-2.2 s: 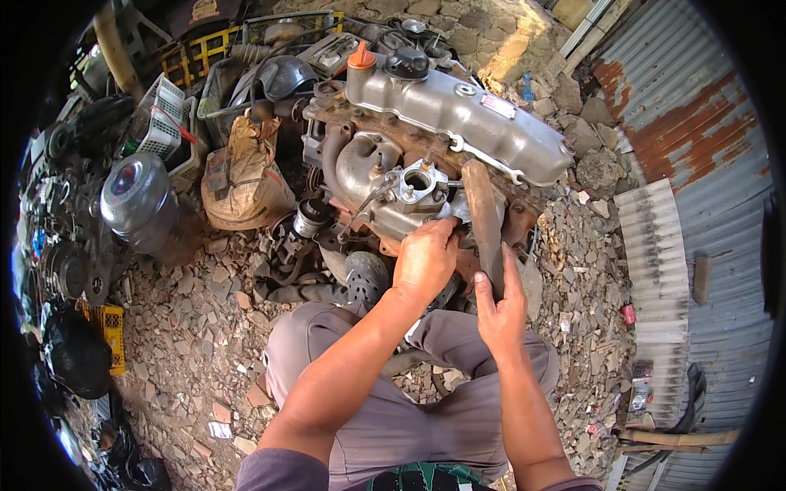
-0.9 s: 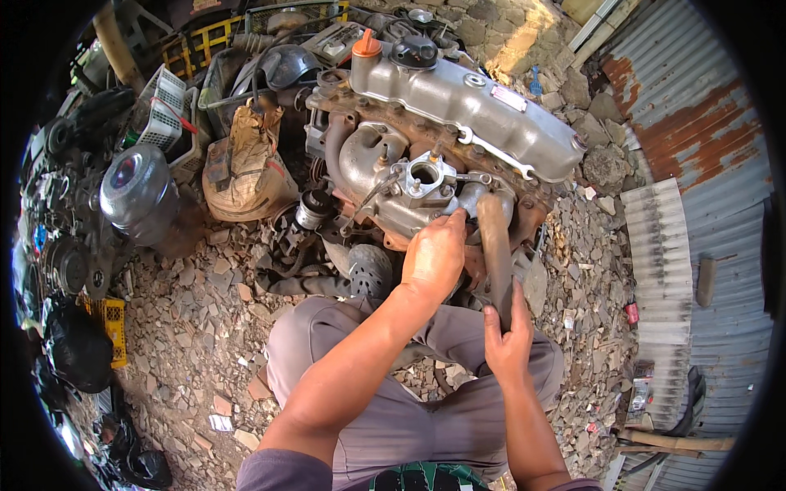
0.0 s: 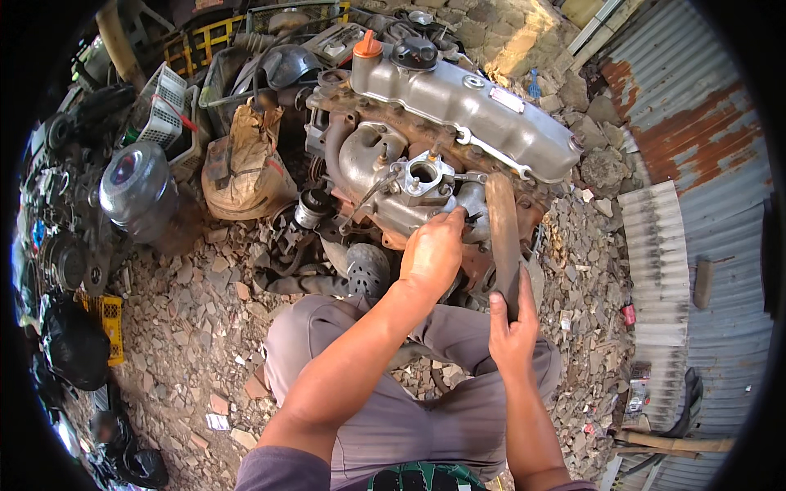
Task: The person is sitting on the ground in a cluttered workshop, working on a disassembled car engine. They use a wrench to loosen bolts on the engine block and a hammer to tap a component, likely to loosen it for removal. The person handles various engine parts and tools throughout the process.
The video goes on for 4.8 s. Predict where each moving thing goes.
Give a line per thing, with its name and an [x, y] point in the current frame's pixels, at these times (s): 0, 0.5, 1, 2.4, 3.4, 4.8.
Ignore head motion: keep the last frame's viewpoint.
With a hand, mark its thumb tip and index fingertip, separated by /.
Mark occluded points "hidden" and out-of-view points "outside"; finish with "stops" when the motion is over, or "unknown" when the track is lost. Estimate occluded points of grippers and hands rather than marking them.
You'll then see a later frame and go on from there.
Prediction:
wooden-handled wire brush: [505, 241] [502, 238] [501, 238] [504, 239] [499, 235] [548, 261]
dark steel bolt: [470, 220] [470, 220] [471, 219] [471, 218] [471, 219] [506, 210]
left hand: [454, 232]/[456, 215] [456, 232]/[458, 214] [458, 231]/[457, 217] [454, 234]/[458, 221] [455, 233]/[458, 224] [490, 222]/[490, 202]
right hand: [496, 296]/[518, 268] [493, 294]/[518, 265] [491, 296]/[517, 268] [495, 296]/[518, 269] [493, 290]/[516, 262] [533, 318]/[553, 292]

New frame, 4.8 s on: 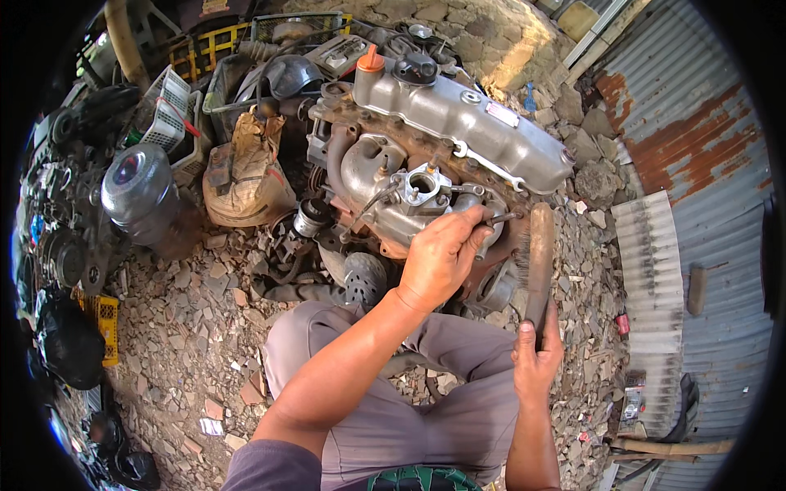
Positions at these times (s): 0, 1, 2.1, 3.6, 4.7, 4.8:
wooden-handled wire brush: [540, 268] [535, 264] [493, 257] stops
dark steel bolt: [500, 218] [498, 224] [471, 230] stops
left hand: [485, 230]/[485, 211] [490, 233]/[490, 217] [459, 239]/[461, 225] [449, 240]/[453, 233] stops
right hand: [526, 322]/[545, 298] [521, 320]/[538, 298] [487, 302]/[506, 279] [489, 310]/[508, 282] [486, 294]/[506, 267] [487, 298]/[506, 272]

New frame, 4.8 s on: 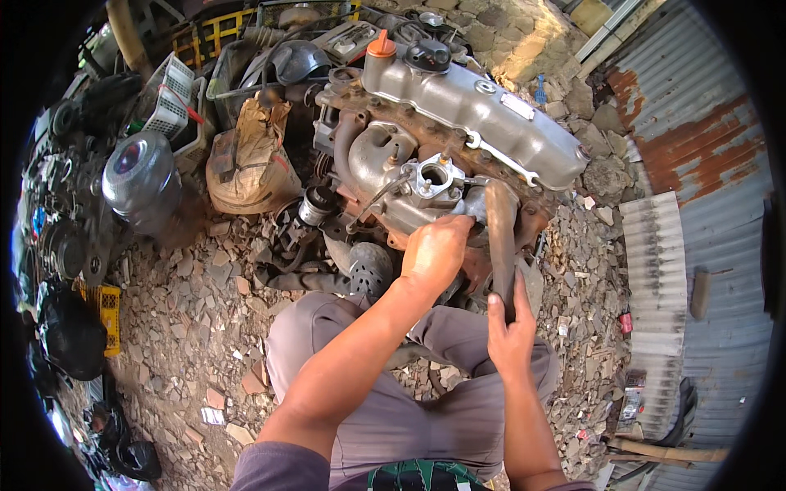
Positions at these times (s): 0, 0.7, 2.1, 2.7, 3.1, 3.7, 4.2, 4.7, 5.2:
wooden-handled wire brush: [501, 248] [502, 262] [509, 242] [508, 236] [501, 268] [506, 268] [576, 293] [569, 288] [568, 287]
dark steel bolt: [478, 223] [478, 222] [477, 223] [475, 223] [478, 225] [476, 223] [487, 188] stops
left hand: [461, 238]/[465, 222] [462, 232]/[465, 225] [458, 231]/[462, 225] [456, 232]/[462, 225] [461, 232]/[464, 223] [465, 229]/[464, 221] [487, 206]/[479, 188] [481, 202]/[475, 182] [479, 205]/[482, 184]
right hand: [495, 296]/[515, 269] [494, 310]/[513, 285] [499, 296]/[519, 271] [498, 292]/[521, 264] [493, 315]/[515, 289] [499, 318]/[519, 292] [577, 316]/[563, 314] stops

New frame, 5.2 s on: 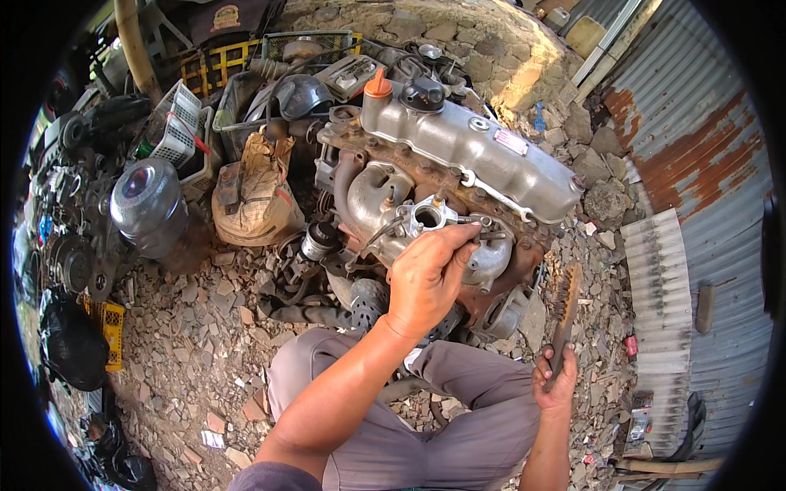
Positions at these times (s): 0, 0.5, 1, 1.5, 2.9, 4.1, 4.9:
wooden-handled wire brush: [566, 319] [564, 319] [598, 283] [594, 253] [579, 247] [495, 277] [499, 279]
dark steel bolt: [476, 232] [483, 236] [531, 288] [535, 301] [522, 295] [467, 264] [468, 261]
left hand: [472, 247]/[473, 226] [474, 252]/[479, 237] [507, 295]/[519, 281] [508, 308]/[525, 293] [510, 302]/[509, 286] [460, 268]/[459, 261] [461, 268]/[458, 265]
right hand: [572, 342]/[557, 345] [570, 342]/[556, 342] [570, 323]/[575, 297] [549, 301]/[565, 282] [535, 309]/[561, 280] [495, 326]/[515, 296] [496, 330]/[518, 301]

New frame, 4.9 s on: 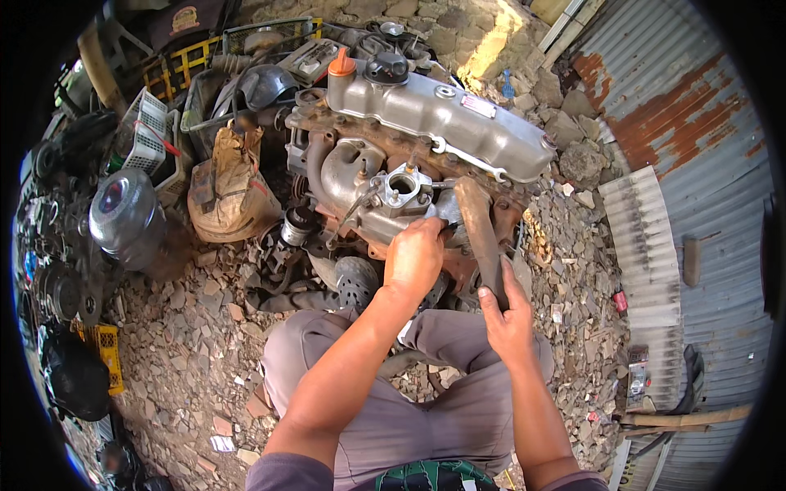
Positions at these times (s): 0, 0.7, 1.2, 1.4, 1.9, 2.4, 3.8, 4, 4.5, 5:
wooden-handled wire brush: [481, 241] [484, 236] [490, 265] [486, 237] [521, 272] [542, 278] [450, 189] stops
dark steel bolt: [448, 226] [452, 227] [457, 227] [449, 225] [456, 224] [472, 207] [376, 148] [382, 149] [411, 157] [458, 198]
thick rusty washer: hidden hidden hidden hidden hidden hidden hidden hidden [494, 169] [500, 192]
left hand: [443, 233]/[439, 231] [444, 234]/[441, 229] [449, 235]/[443, 229] [446, 234]/[440, 230] [452, 232]/[445, 220] [461, 218]/[456, 196] [373, 158]/[372, 153] [378, 160]/[376, 154] [405, 170]/[403, 163] [447, 208]/[447, 200]
right hand: [485, 291]/[502, 261] [487, 287]/[501, 259] [496, 308]/[507, 283] [492, 290]/[504, 264] [522, 312]/[525, 292] [555, 301]/[541, 305] [483, 187]/[485, 175] [480, 182]/[480, 172] [495, 165]/[492, 171] [514, 190]/[506, 192]

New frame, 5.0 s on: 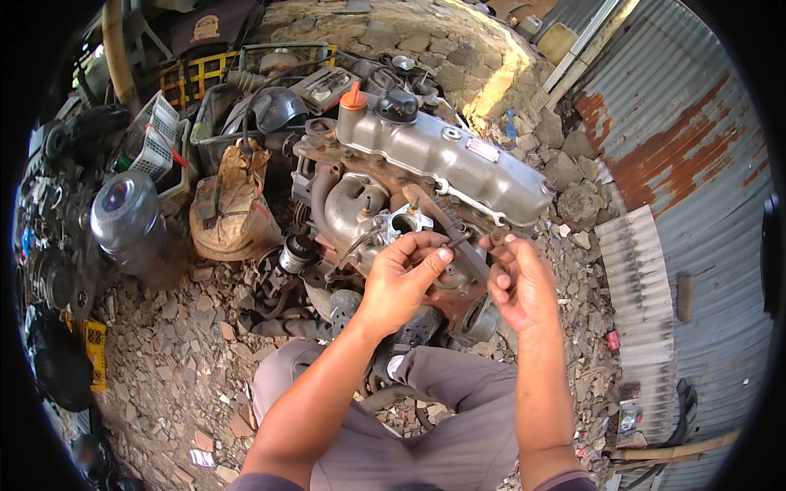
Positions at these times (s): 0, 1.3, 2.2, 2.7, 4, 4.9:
dark steel bolt: [457, 242] [473, 273] [470, 278] [469, 277] [474, 285] [471, 274]
thick rusty washer: [497, 237] [486, 274] [483, 276] [477, 276] [467, 281] [483, 278]
left hand: [446, 251]/[446, 243] [464, 278]/[468, 275] [466, 287]/[460, 273] [468, 287]/[459, 270] [461, 283]/[462, 279] [458, 277]/[456, 270]
right hand: [511, 236]/[503, 237] [490, 277]/[484, 269] [491, 276]/[482, 269] [485, 280]/[472, 272] [466, 293]/[474, 274] [478, 289]/[482, 270]

